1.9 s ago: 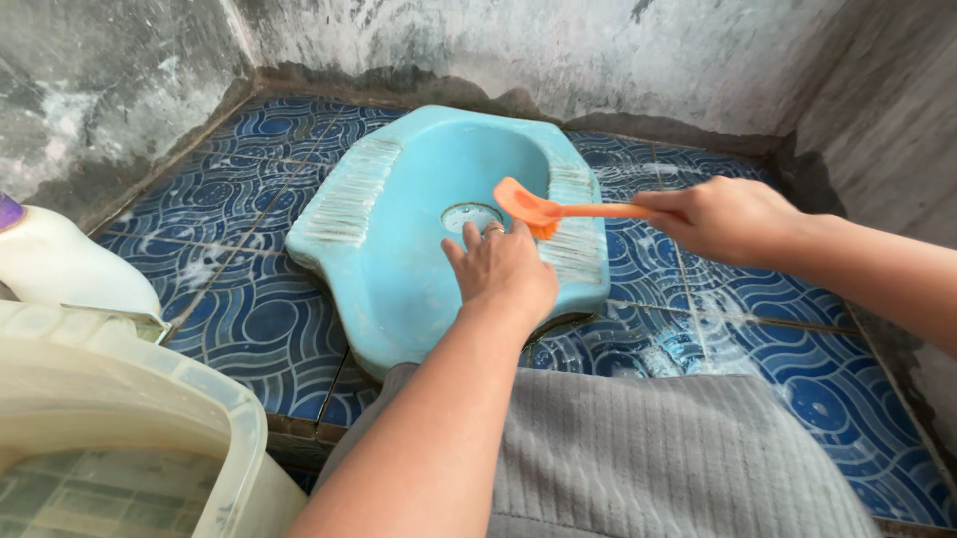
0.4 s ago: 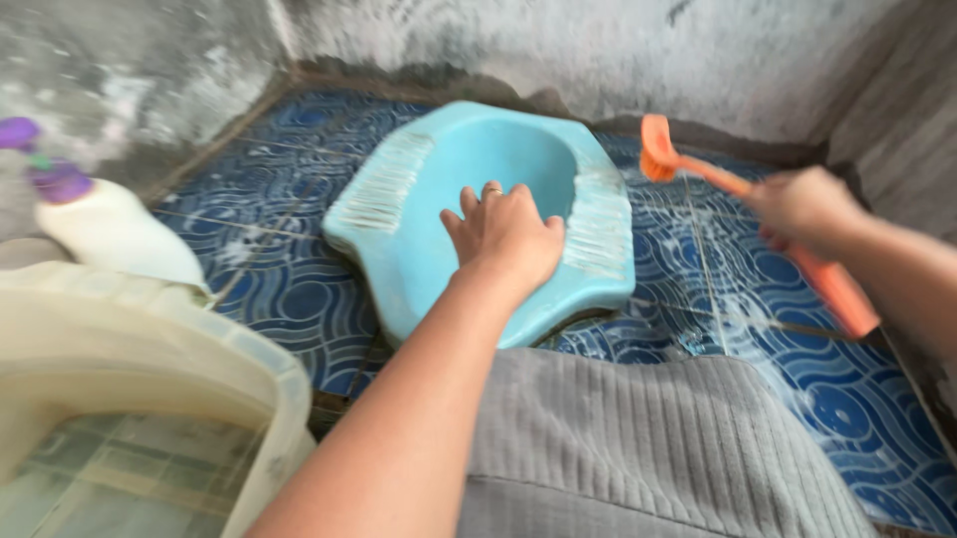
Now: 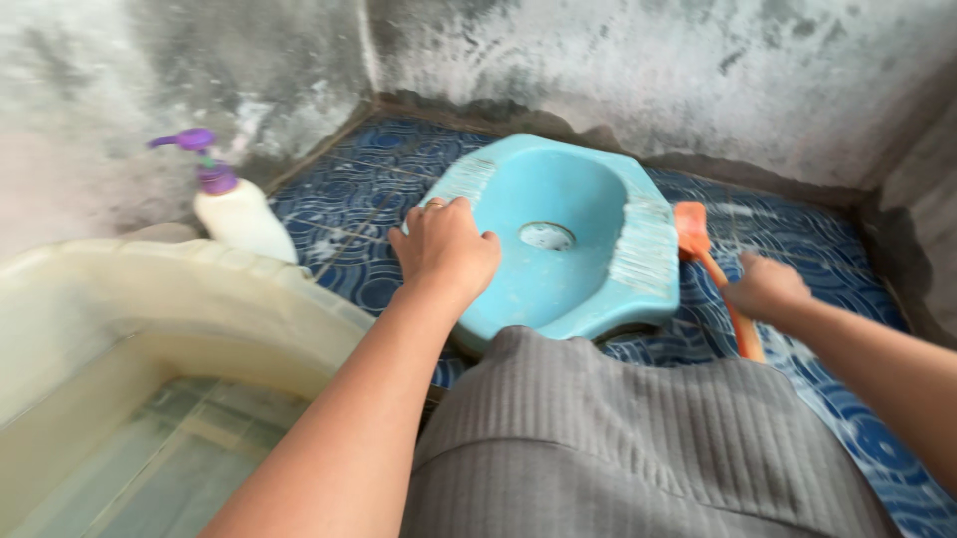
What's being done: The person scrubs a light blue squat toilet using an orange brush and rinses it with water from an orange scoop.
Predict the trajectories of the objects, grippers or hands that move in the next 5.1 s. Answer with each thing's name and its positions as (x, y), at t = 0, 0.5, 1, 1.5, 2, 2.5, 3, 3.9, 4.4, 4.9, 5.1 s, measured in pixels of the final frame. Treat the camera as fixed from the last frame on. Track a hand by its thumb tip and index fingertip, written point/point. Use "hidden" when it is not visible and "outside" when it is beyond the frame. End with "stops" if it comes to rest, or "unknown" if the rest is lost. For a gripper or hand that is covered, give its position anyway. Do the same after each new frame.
orange long-handled brush: (727, 293) (656, 284) stops
orange water scoop: hidden hidden outside outside (56, 528) outside (267, 186) (525, 131) (481, 120) (471, 76) (403, 72)
left hand: (486, 238)/(464, 228) (78, 412)/(44, 425) outside outside outside outside (179, 207)/(139, 176) (396, 263)/(362, 243) (395, 257)/(360, 243) (376, 248)/(354, 243) (372, 148)/(371, 175)
right hand: (728, 290)/(739, 269) (337, 252)/(332, 199) outside outside/(78, 504) (195, 496)/(173, 490) (147, 514)/(175, 505) (358, 158)/(358, 156) (512, 125)/(513, 130) (506, 138)/(517, 139) (506, 112)/(511, 101) (433, 67)/(438, 79)

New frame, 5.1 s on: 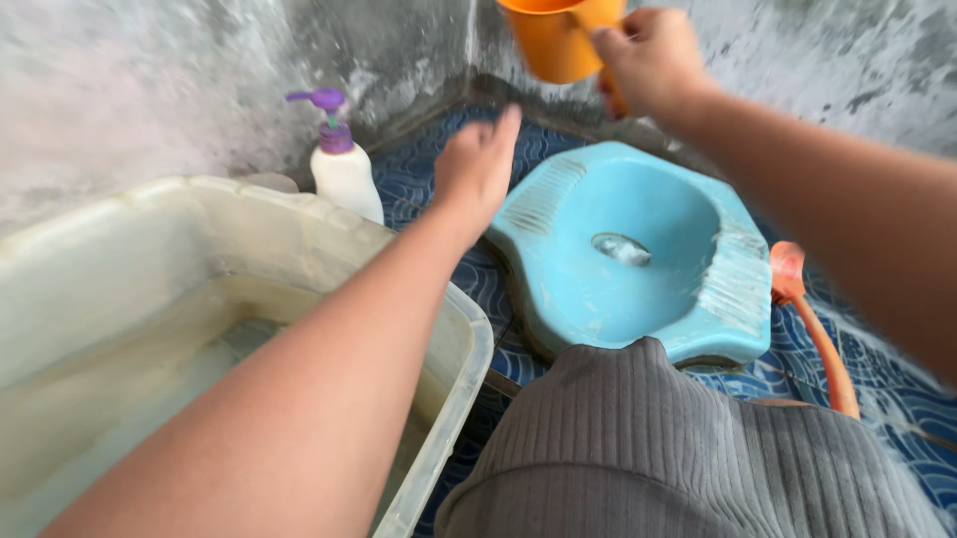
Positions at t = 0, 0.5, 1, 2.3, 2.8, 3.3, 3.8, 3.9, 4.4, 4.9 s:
orange water scoop: (562, 33) (103, 220) (197, 390) (462, 177) (439, 82) outside (327, 32) (261, 94) (223, 363) (265, 299)
left hand: (516, 109)/(500, 139) (322, 170)/(342, 182) (262, 446)/(258, 447) (485, 121)/(491, 112) (481, 125)/(486, 130) (456, 69)/(455, 55) (399, 187)/(357, 142) (349, 251)/(306, 215) (262, 412)/(261, 420) (295, 296)/(291, 316)
right hand: (599, 30)/(595, 45) (438, 117)/(450, 143) (583, 201)/(591, 192) (675, 241)/(682, 220) (672, 251)/(673, 231) (643, 258)/(643, 232) (638, 247)/(635, 216) (634, 245)/(629, 214) (621, 247)/(619, 215) (626, 228)/(642, 198)

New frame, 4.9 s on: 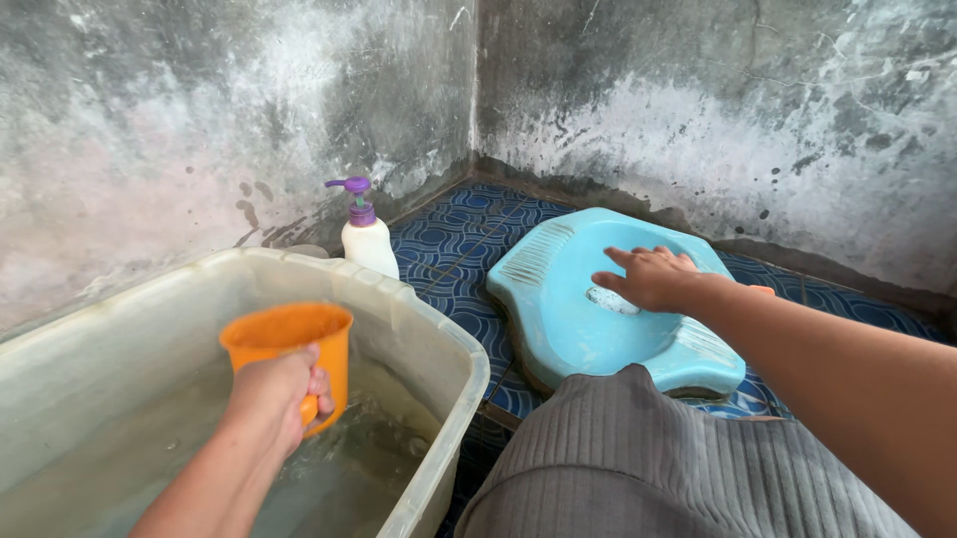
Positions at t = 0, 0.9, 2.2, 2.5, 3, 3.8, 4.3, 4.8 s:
orange long-handled brush: (763, 290) (763, 290) (879, 305) (875, 311) (781, 284) (640, 295) (685, 289) (695, 287)
orange water scoop: (292, 353) (612, 200) (714, 189) (718, 180) (524, 131) (216, 446) (258, 371) (415, 188)
left hand: (317, 349)/(312, 366) (612, 199)/(616, 191) (706, 249)/(705, 241) (688, 250)/(691, 242) (536, 223)/(513, 195) (246, 498)/(240, 509) (266, 376)/(245, 382) (387, 178)/(383, 187)
right hand: (595, 281)/(609, 255) (801, 365)/(800, 336) (845, 316)/(840, 314) (840, 325)/(839, 321) (771, 304)/(773, 290) (643, 299)/(650, 302) (684, 291)/(692, 296) (688, 293)/(687, 294)

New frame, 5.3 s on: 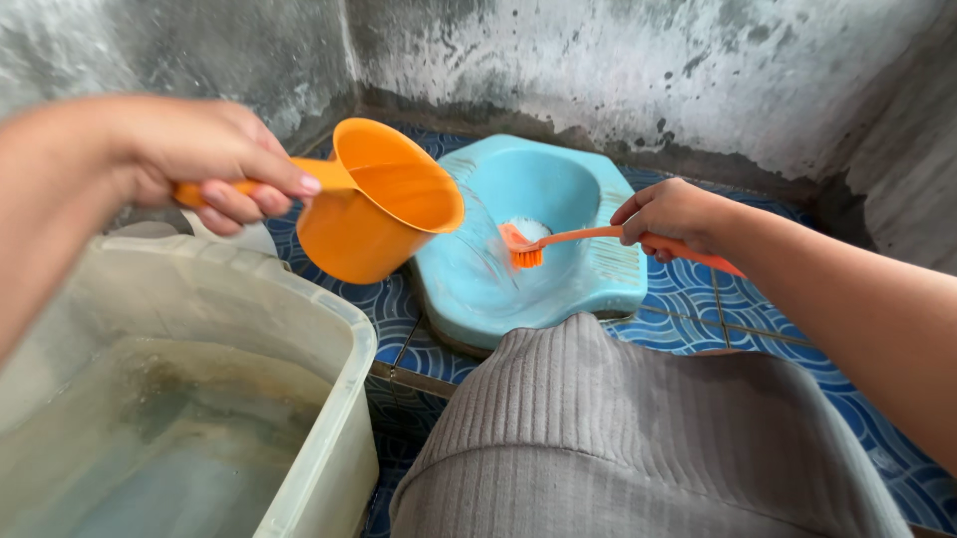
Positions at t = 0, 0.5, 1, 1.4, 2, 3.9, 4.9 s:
orange long-handled brush: (621, 233) (613, 242) (643, 228) (700, 176) (796, 185) (796, 165) (835, 107)
orange water scoop: (377, 202) (354, 212) (475, 187) (548, 17) (505, 14) (685, 117) (173, 370)
left hand: (309, 185)/(286, 199) (274, 180)/(250, 175) (450, 167)/(417, 150) (551, 92)/(553, 77) (516, 96)/(514, 85) (683, 123)/(673, 144) unknown
right hand: (627, 240)/(618, 231) (616, 248)/(606, 239) (648, 237)/(635, 223) (697, 196)/(673, 180) (783, 194)/(762, 175) (784, 171)/(814, 154) (671, 209)/(702, 180)

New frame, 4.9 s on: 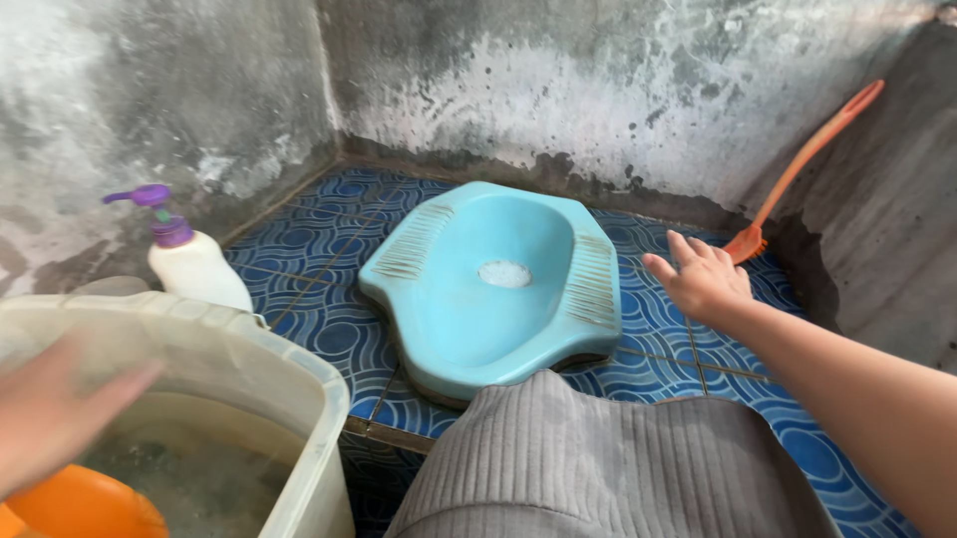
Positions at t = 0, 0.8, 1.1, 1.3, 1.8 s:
right hand: (644, 259)/(673, 230) (607, 269)/(637, 234) (606, 267)/(635, 231) (605, 262)/(633, 228) (601, 262)/(628, 225)

